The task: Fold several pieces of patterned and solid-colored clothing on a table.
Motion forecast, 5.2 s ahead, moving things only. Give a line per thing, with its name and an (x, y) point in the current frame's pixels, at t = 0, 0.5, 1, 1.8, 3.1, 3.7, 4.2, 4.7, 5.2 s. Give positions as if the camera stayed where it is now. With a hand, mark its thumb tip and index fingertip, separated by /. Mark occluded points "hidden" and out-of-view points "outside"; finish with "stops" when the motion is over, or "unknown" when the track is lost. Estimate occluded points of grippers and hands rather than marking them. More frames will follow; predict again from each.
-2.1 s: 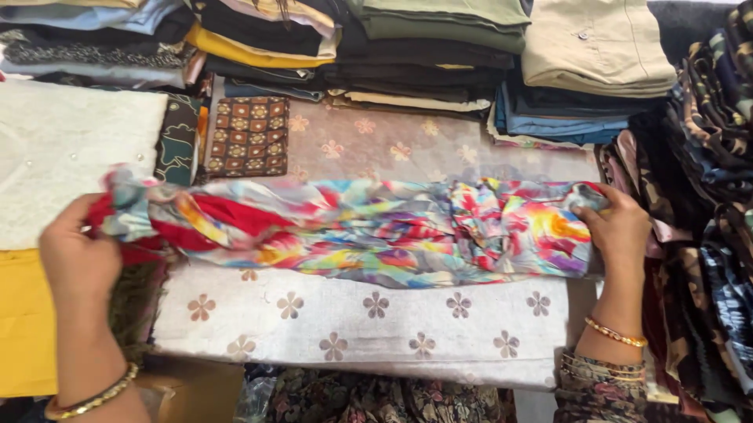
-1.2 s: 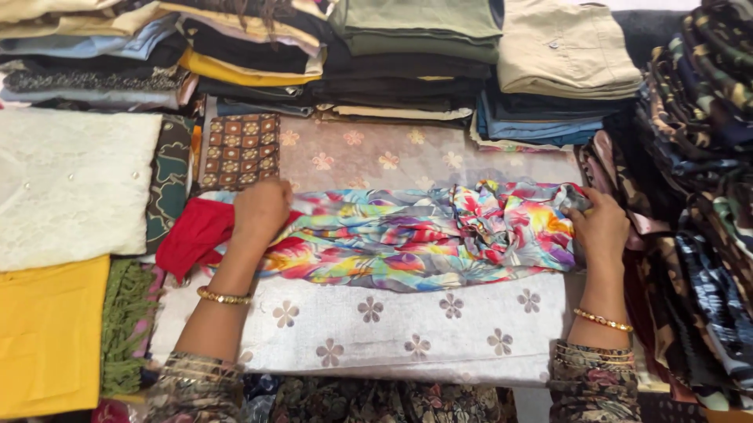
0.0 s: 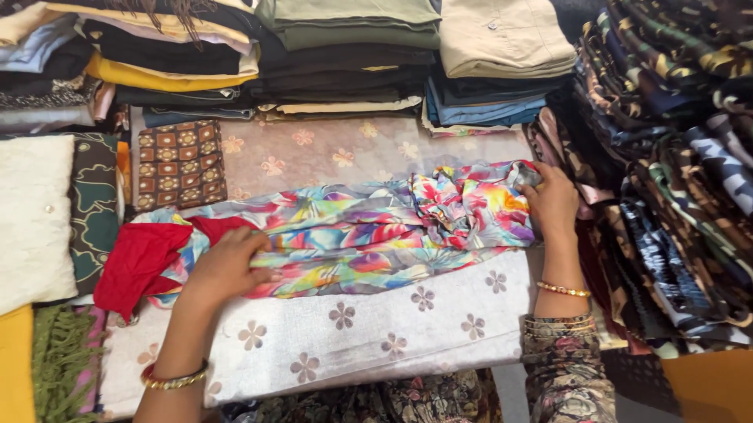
multicolored printed dress with red top: (329, 241) (337, 239) (298, 242) (300, 241) (411, 221) (404, 214) (402, 215) stops
left hand: (279, 277)/(268, 253) (310, 257)/(307, 232) (296, 208)/(328, 195) (296, 226)/(283, 194) (278, 217)/(271, 198) (274, 208)/(242, 159) (228, 214)/(215, 186) (281, 245)/(293, 235) (223, 255)/(246, 235)
right hand: (518, 187)/(535, 164) (520, 182)/(526, 156) (335, 210)/(309, 169) (389, 234)/(389, 179) (368, 256)/(351, 237) (322, 283)/(305, 255) (308, 265)/(305, 256) (326, 242)/(324, 232) (322, 258)/(315, 231)

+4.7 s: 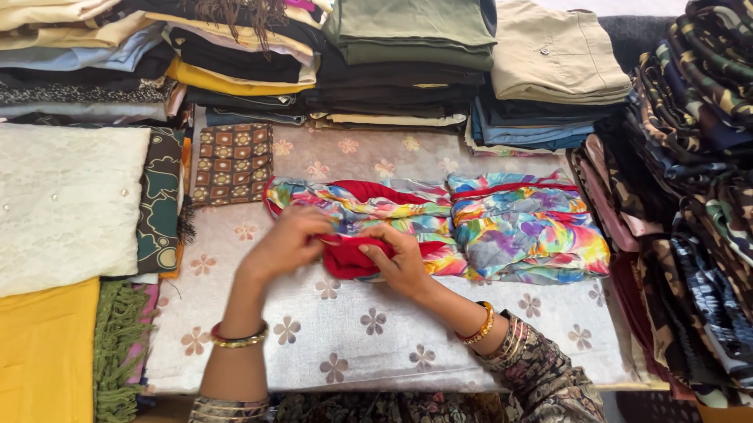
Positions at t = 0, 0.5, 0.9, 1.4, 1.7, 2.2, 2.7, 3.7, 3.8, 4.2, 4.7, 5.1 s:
multicolored printed dress with red top: (438, 227) (434, 228) (437, 228) (438, 231) (434, 232) (437, 231) (437, 232) (439, 232) (437, 232) (434, 237) (428, 240) (435, 243)
left hand: (320, 245)/(331, 237) (264, 250)/(287, 233) (291, 231)/(280, 191) (256, 281)/(273, 262) (270, 195)/(262, 186) (267, 203)/(265, 190) (268, 207)/(253, 212) (265, 207)/(255, 184) (274, 200)/(264, 178) (247, 227)/(257, 222) (289, 219)/(268, 204) (309, 224)/(284, 219)
right hand: (364, 246)/(363, 236) (358, 261)/(353, 234) (351, 273)/(351, 256) (347, 294)/(352, 275) (341, 304)/(345, 282) (342, 301)/(345, 283) (344, 300)/(346, 282) (343, 303)/(344, 282) (341, 306)/(344, 283) (340, 305)/(342, 285) (502, 209)/(541, 182) (716, 242)/(744, 243)

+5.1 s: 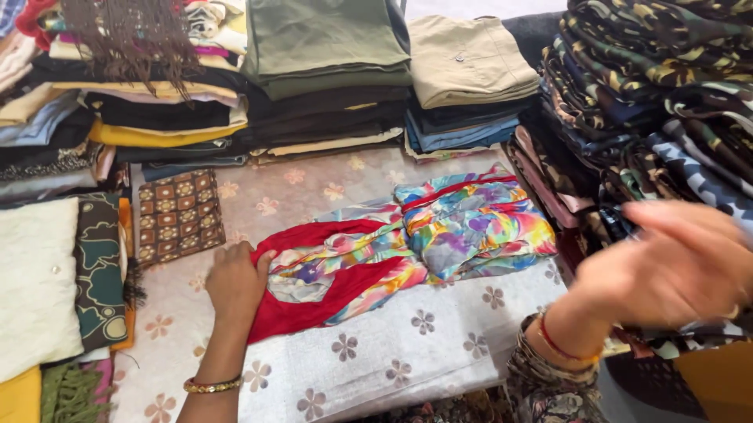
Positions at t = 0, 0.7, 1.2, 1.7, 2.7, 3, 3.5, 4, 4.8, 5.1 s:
multicolored printed dress with red top: (400, 249) (378, 253) (384, 246) (388, 244) (297, 265) (290, 264) (291, 260) (292, 256) (299, 259) (300, 263)
left hand: (272, 254)/(247, 253) (342, 275)/(331, 228) (232, 276)/(215, 258) (281, 256)/(276, 233) (239, 246)/(223, 222) (200, 261)/(184, 252) (226, 281)/(213, 284) (209, 277)/(197, 261) (232, 300)/(190, 289) (252, 308)/(224, 288)
right hand: (606, 201)/(627, 197) (503, 213)/(526, 183) (507, 215)/(525, 184) (501, 197)/(515, 157) (314, 316)/(291, 268) (300, 315)/(283, 264) (279, 327)/(239, 269) (252, 278)/(229, 252) (248, 242)/(240, 226) (262, 242)/(242, 201)

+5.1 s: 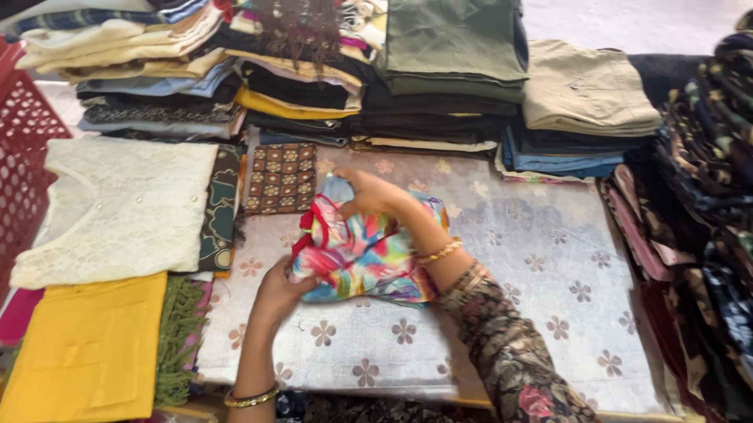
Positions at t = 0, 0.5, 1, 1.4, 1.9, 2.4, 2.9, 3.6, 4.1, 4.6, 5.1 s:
multicolored printed dress with red top: (369, 247) (465, 229) (480, 249) (471, 251) (469, 252) (474, 253) (474, 254) (472, 247) stops
left hand: (319, 276)/(297, 252) (404, 194)/(409, 162) (423, 299)/(435, 287) (419, 199)/(422, 191) (433, 210)/(429, 190) (424, 208)/(437, 187) (437, 248)/(454, 212) (417, 247)/(424, 224) (440, 288)/(443, 246) (441, 284)/(444, 259) (425, 261)/(430, 251)
right hand: (341, 219)/(332, 178) (520, 204)/(534, 133) (532, 315)/(527, 304) (528, 219)/(533, 207) (517, 224)/(524, 208) (523, 249)/(521, 209) (524, 268)/(513, 219) (527, 280)/(523, 250) (467, 278)/(458, 252) (464, 267)/(462, 254) (470, 256)/(461, 249)

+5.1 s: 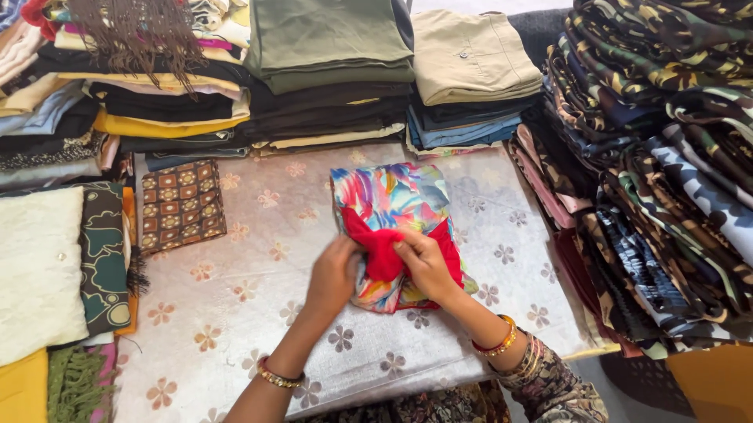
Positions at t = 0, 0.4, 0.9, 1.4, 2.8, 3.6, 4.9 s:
multicolored printed dress with red top: (394, 237) (397, 239) (390, 235) (403, 239) (392, 236) (399, 237) (406, 223)
left hand: (353, 259)/(356, 248) (338, 248)/(329, 228) (365, 269)/(368, 254) (395, 205)/(394, 184) (379, 297)/(390, 262) (368, 263)/(344, 220) (364, 254)/(360, 199)
right hand: (393, 246)/(384, 240) (386, 300)/(375, 274) (463, 260)/(456, 254) (420, 211)/(417, 188) (444, 310)/(433, 269) (448, 261)/(452, 218) (457, 269)/(451, 193)

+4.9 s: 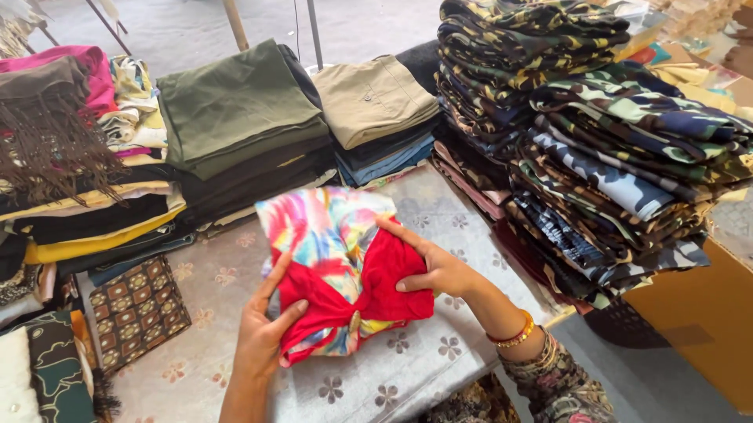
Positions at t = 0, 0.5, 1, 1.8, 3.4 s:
multicolored printed dress with red top: (344, 270) (346, 303) (342, 300) (344, 345) hidden
left hand: (312, 312)/(296, 260) (315, 346)/(297, 305) (322, 339)/(304, 292) (321, 369)/(298, 311) (76, 349)/(82, 309)
right hand: (402, 299)/(377, 230) (399, 305)/(385, 265) (395, 320)/(372, 264) (386, 358)/(350, 288) (379, 261)/(385, 214)

